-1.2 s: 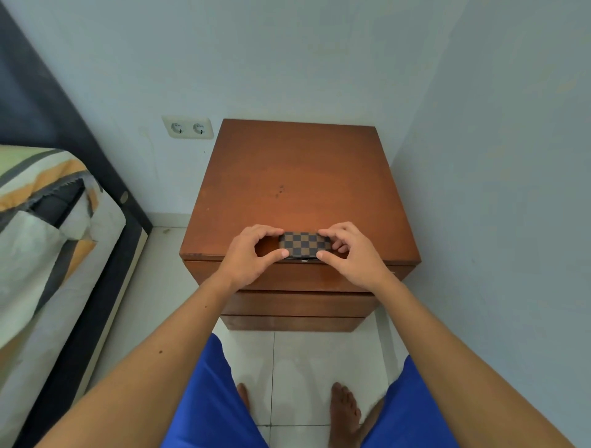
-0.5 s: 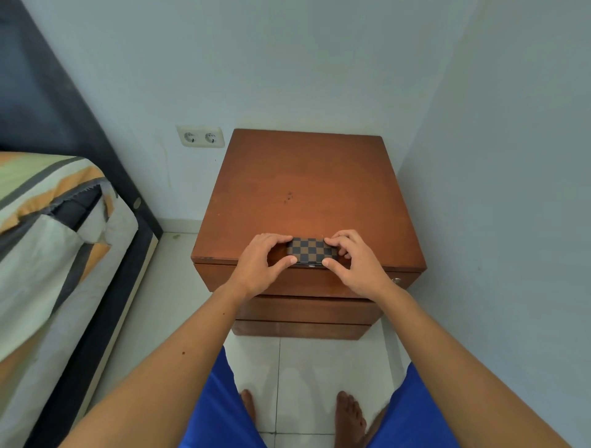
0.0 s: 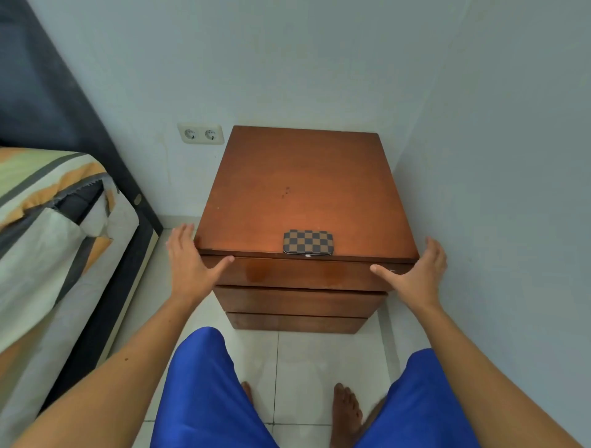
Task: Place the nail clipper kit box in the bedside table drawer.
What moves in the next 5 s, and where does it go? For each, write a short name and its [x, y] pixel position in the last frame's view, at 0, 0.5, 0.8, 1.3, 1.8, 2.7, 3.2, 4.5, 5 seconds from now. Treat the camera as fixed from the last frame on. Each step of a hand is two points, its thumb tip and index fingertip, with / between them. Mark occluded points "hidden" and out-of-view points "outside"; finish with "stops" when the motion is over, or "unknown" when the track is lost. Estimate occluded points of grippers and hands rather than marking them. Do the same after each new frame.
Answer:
checkered nail clipper kit box: [307, 242] [307, 242] [307, 242] [307, 242] [307, 242] [307, 243] [307, 279] [296, 312] [296, 312]
wooden bedside table drawer: [306, 273] [306, 282] [306, 300] [305, 333] [304, 337] [302, 330] [302, 330] [305, 336] [302, 300]
left hand: [234, 256]/[194, 226] [226, 265]/[204, 251] [219, 288]/[193, 271] [210, 330]/[185, 309] [215, 331]/[186, 300] [269, 238]/[263, 215] stops
right hand: [374, 266]/[429, 241] [383, 274]/[404, 267] [391, 297]/[418, 286] [400, 339]/[430, 323] [391, 334]/[434, 314] [315, 254]/[316, 219] [314, 299]/[310, 263] [303, 342]/[306, 279] [302, 295]/[320, 237]

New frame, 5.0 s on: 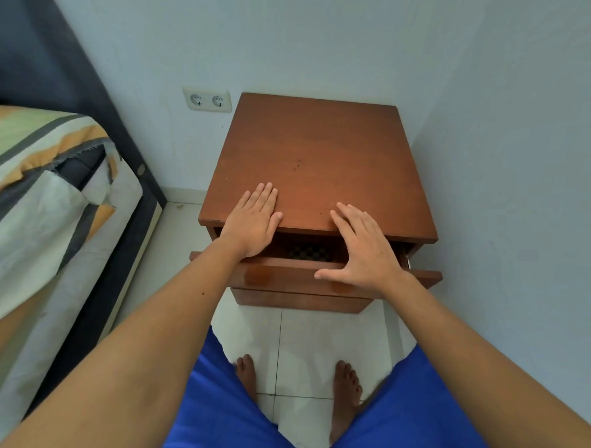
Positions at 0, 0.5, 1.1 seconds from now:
wooden bedside table drawer: [312, 276] [311, 249] [312, 251]
right hand: [313, 271]/[334, 212] [318, 241]/[337, 224] [333, 208]/[347, 190]

